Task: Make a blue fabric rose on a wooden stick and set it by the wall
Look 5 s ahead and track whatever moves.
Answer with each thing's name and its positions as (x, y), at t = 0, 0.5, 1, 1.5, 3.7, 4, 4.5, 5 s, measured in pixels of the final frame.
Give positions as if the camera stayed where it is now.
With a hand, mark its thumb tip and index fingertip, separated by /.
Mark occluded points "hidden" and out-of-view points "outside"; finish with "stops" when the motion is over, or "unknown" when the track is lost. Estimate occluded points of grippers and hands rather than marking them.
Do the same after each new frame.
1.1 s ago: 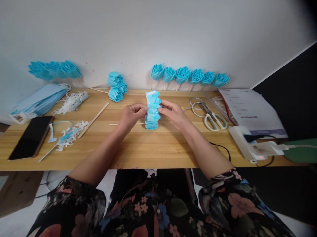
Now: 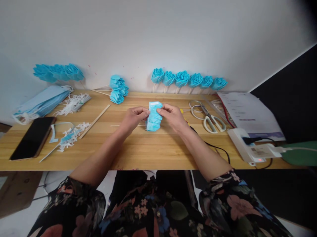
pleated blue fabric strip: (155, 114) (154, 116) (155, 117) (153, 120) (157, 112) (157, 113) (154, 115) (154, 117)
left hand: (153, 112)/(148, 117) (154, 111)/(146, 117) (154, 111)/(148, 118) (152, 111)/(147, 115) (130, 166)/(134, 171) (127, 184)/(126, 191) (141, 115)/(138, 119) (152, 110)/(147, 115)
right hand: (155, 110)/(160, 114) (157, 107)/(157, 112) (158, 106)/(157, 111) (156, 109)/(157, 114) (162, 103)/(164, 108) (161, 104)/(162, 108) (157, 108)/(158, 112) (158, 103)/(158, 111)

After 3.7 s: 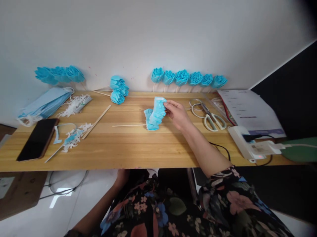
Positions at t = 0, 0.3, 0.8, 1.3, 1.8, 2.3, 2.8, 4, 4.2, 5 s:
pleated blue fabric strip: (158, 112) (158, 113) (155, 114) (155, 117) (156, 120) (155, 118) (155, 119) (156, 114) (154, 112) (155, 110)
left hand: (133, 165)/(137, 169) (130, 182)/(129, 188) (143, 116)/(139, 119) (153, 110)/(148, 115) (156, 113)/(150, 117) (157, 111)/(150, 117) (155, 111)/(150, 114) (154, 111)/(149, 115) stops
right hand: (163, 103)/(165, 108) (163, 104)/(163, 108) (158, 107)/(159, 112) (159, 103)/(159, 111) (157, 108)/(159, 114) (156, 108)/(159, 112) (156, 109)/(159, 113) (158, 108)/(163, 114) stops

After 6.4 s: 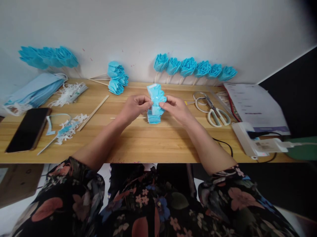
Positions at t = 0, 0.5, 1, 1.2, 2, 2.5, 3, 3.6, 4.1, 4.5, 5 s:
pleated blue fabric strip: (157, 99) (156, 95) (157, 95) (157, 94) (138, 83) (146, 85) (148, 86) (150, 88) (150, 88) (152, 91) (151, 92)
left hand: (155, 104)/(151, 107) (154, 98)/(150, 106) (153, 104)/(152, 107) (152, 103)/(150, 106) (140, 90)/(138, 94) (145, 95)/(145, 98) (147, 97)/(148, 99) (149, 99)/(149, 101) (151, 99)/(150, 102) (151, 99)/(150, 105) (153, 101)/(149, 106)
right hand: (158, 103)/(161, 106) (159, 102)/(163, 106) (160, 101)/(164, 106) (160, 101)/(163, 106) (154, 101)/(153, 102) (156, 102)/(157, 104) (156, 100)/(158, 102) (158, 100)/(159, 101) (158, 99)/(160, 100) (158, 99)/(161, 97) (157, 97)/(157, 101)

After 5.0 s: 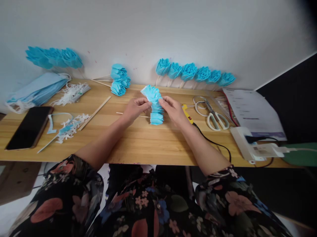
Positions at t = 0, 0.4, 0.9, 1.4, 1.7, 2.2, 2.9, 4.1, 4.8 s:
right hand: (158, 100)/(159, 104) (156, 105)/(161, 109) (159, 101)/(158, 104) (156, 105)/(160, 108) (157, 103)/(162, 108) (156, 104)/(161, 108) (159, 101)/(165, 109) (156, 105)/(161, 109) (157, 103)/(164, 109)

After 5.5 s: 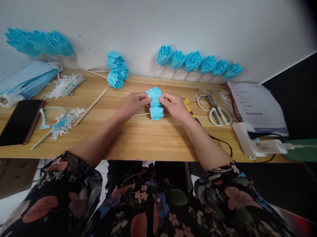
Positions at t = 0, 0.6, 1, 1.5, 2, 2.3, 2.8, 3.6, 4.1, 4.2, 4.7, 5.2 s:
left hand: (153, 99)/(149, 105) (152, 93)/(149, 100) (154, 101)/(149, 105) (151, 102)/(148, 105) (150, 102)/(147, 107) (149, 102)/(147, 106) (150, 99)/(148, 105) (145, 107)/(146, 108) (145, 105)/(146, 108) (145, 103)/(146, 107) (152, 105)/(148, 106) (151, 105)/(148, 107)
right hand: (158, 97)/(164, 105) (158, 97)/(163, 102) (158, 97)/(161, 103) (157, 101)/(164, 106) (157, 102)/(165, 106) (160, 94)/(163, 104) (156, 104)/(157, 103) (157, 102)/(159, 103) (156, 101)/(159, 104) (157, 102)/(160, 104) (156, 102)/(160, 105) (156, 106)/(160, 107)

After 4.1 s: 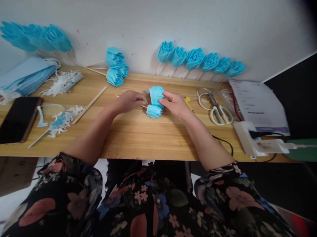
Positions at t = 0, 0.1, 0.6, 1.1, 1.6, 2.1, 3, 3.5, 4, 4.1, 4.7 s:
pleated blue fabric strip: (157, 93) (156, 93) (155, 94) (155, 95) (154, 95) (155, 94) (154, 94) (153, 95) (154, 94) (154, 93) (153, 85)
left hand: (146, 103)/(146, 107) (146, 102)/(146, 105) (153, 103)/(149, 104) (151, 103)/(148, 106) (152, 104)/(148, 106) (151, 104)/(151, 104) (152, 104)/(148, 105) (150, 104)/(146, 106) (151, 101)/(147, 106) (152, 100)/(148, 105) (154, 99)/(150, 104)
right hand: (157, 100)/(160, 102) (157, 100)/(160, 102) (156, 100)/(160, 103) (156, 104)/(161, 105) (156, 100)/(157, 99) (157, 100)/(155, 97) (154, 105)/(154, 98) (156, 102)/(154, 94) (156, 100)/(154, 92) (156, 101)/(154, 93) (157, 96)/(156, 90)

